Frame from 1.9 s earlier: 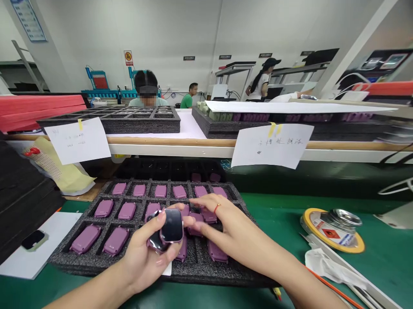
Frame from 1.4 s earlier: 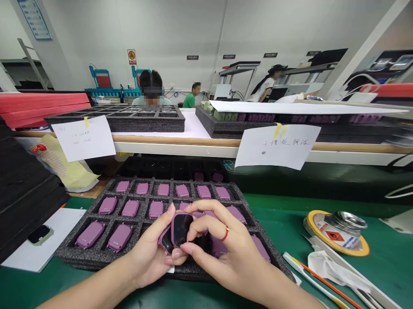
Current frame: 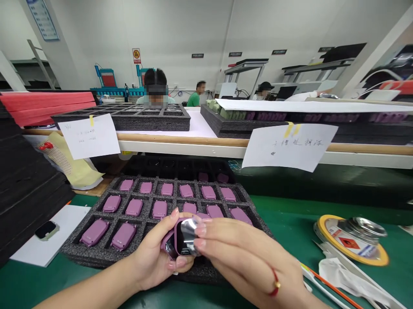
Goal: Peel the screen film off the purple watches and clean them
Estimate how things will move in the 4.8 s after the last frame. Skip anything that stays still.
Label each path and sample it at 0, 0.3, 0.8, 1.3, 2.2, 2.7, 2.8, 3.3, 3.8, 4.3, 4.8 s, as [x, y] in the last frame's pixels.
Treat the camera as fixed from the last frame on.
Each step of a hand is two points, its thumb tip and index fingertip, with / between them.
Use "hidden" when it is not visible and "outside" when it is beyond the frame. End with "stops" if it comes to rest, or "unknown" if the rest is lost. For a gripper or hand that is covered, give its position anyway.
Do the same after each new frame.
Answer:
purple watch: [187, 237] [187, 237] [188, 234] [189, 233] [187, 229] [187, 235] [190, 238] [191, 234] [196, 226] [206, 218] [208, 217]
purple watch: [170, 245] [171, 246] [172, 243] [173, 243] [171, 238] [171, 232] [172, 231] [172, 236] [174, 230] [172, 220] [190, 233]
left hand: [182, 207]/[198, 225] [181, 207]/[199, 224] [183, 206]/[198, 225] [184, 207]/[198, 225] [181, 206]/[193, 223] [184, 210]/[192, 225] [188, 214]/[193, 229] [186, 210]/[201, 235] [190, 214]/[198, 222] [179, 209]/[185, 205] [184, 211]/[192, 223]
right hand: [213, 245]/[196, 246] [215, 260]/[187, 253] [200, 264]/[180, 260] [188, 259]/[177, 255] [196, 252]/[183, 247] [185, 253]/[185, 224] [178, 260]/[182, 214] [187, 258]/[187, 213] [194, 240]/[194, 205] [206, 224]/[202, 206] [188, 252]/[194, 238]

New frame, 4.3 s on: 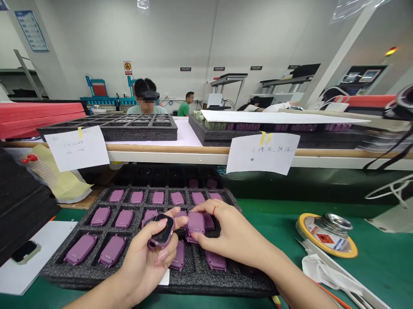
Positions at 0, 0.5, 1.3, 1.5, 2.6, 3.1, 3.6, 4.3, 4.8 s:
purple watch: [162, 229] [179, 241] [182, 238] [182, 239] [178, 238] [182, 243] [197, 228] hidden hidden
purple watch: [155, 243] [158, 242] [161, 241] [160, 242] [158, 240] [159, 237] [162, 239] [180, 247] [180, 247]
left hand: [169, 217]/[175, 213] [172, 219]/[182, 231] [176, 221]/[191, 231] [173, 222]/[190, 237] [168, 218]/[186, 224] [171, 216]/[182, 232] [169, 213]/[174, 231] [178, 221]/[191, 238] [170, 218]/[192, 234]
right hand: [195, 231]/[192, 214] [178, 261]/[182, 246] [210, 218]/[210, 225] [177, 262]/[182, 216] [199, 259]/[180, 257] [174, 261]/[174, 222] [195, 237]/[193, 211] [182, 273]/[190, 247] [196, 238]/[196, 247]

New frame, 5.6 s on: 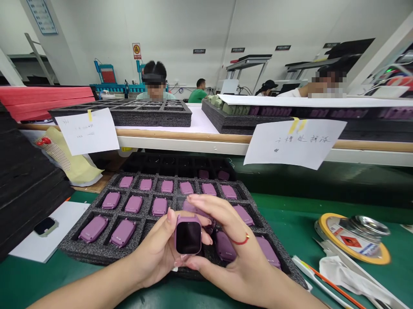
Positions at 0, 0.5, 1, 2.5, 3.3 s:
purple watch: [205, 210] [205, 210] [205, 210] [203, 222] hidden
purple watch: [188, 236] [188, 233] [187, 233] [205, 206] [172, 168]
left hand: [177, 205]/[204, 225] [177, 205]/[203, 220] [175, 205]/[200, 218] [182, 201]/[181, 225] [215, 264]/[207, 269]
right hand: [189, 251]/[194, 206] [211, 248]/[196, 247] [205, 253]/[190, 252] [204, 220]/[198, 185] [164, 174]/[166, 167]

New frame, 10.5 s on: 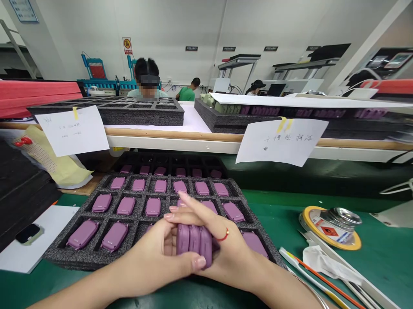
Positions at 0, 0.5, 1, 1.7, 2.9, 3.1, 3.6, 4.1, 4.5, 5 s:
stack of four purple watches: [194, 244] [195, 242] [194, 242] [194, 241] [187, 238] [187, 239] [189, 240] [191, 242] stops
white cleaning cloth: [323, 263] [323, 263] [323, 263] [323, 263] [317, 242] [339, 233] [351, 211] [195, 233] [196, 228] [193, 244]
left hand: [207, 249]/[200, 228] [218, 280]/[196, 249] [215, 274]/[196, 236] [212, 270]/[199, 227] [212, 255]/[197, 219] [215, 256]/[196, 218] [209, 262]/[201, 224] [214, 269]/[206, 232] [214, 268]/[205, 229] [214, 271]/[206, 232]
right hand: [174, 264]/[182, 192] [177, 266]/[185, 187] [177, 264]/[183, 188] [177, 265]/[185, 185] [306, 244]/[313, 249] [337, 227]/[344, 230] [333, 194]/[341, 205] [202, 234]/[196, 240] [200, 235]/[196, 244] [198, 240]/[197, 247]

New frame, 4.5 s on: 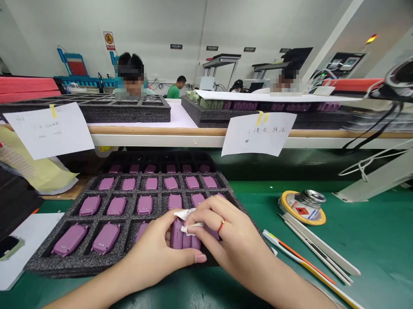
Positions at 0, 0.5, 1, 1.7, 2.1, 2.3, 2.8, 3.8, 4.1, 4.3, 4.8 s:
white cleaning cloth: [188, 221] [186, 237] [271, 197] [292, 218] stops
teal and yellow cleaning tool: [305, 267] [305, 267] [305, 267] [305, 267] [294, 248] [289, 239] [270, 206] [246, 276] stops
left hand: [205, 256]/[196, 221] [206, 259]/[198, 224] [205, 264]/[198, 226] [203, 250]/[191, 218] [205, 252]/[191, 218] [203, 253]/[192, 219] [202, 254]/[194, 220] [200, 249]/[191, 221] stops
right hand: [191, 227]/[188, 235] [190, 231]/[189, 239] [270, 198]/[268, 202] [299, 236]/[294, 244] [238, 222]/[239, 219] [240, 218]/[243, 215] [234, 193]/[223, 187] [204, 247]/[210, 252] stops

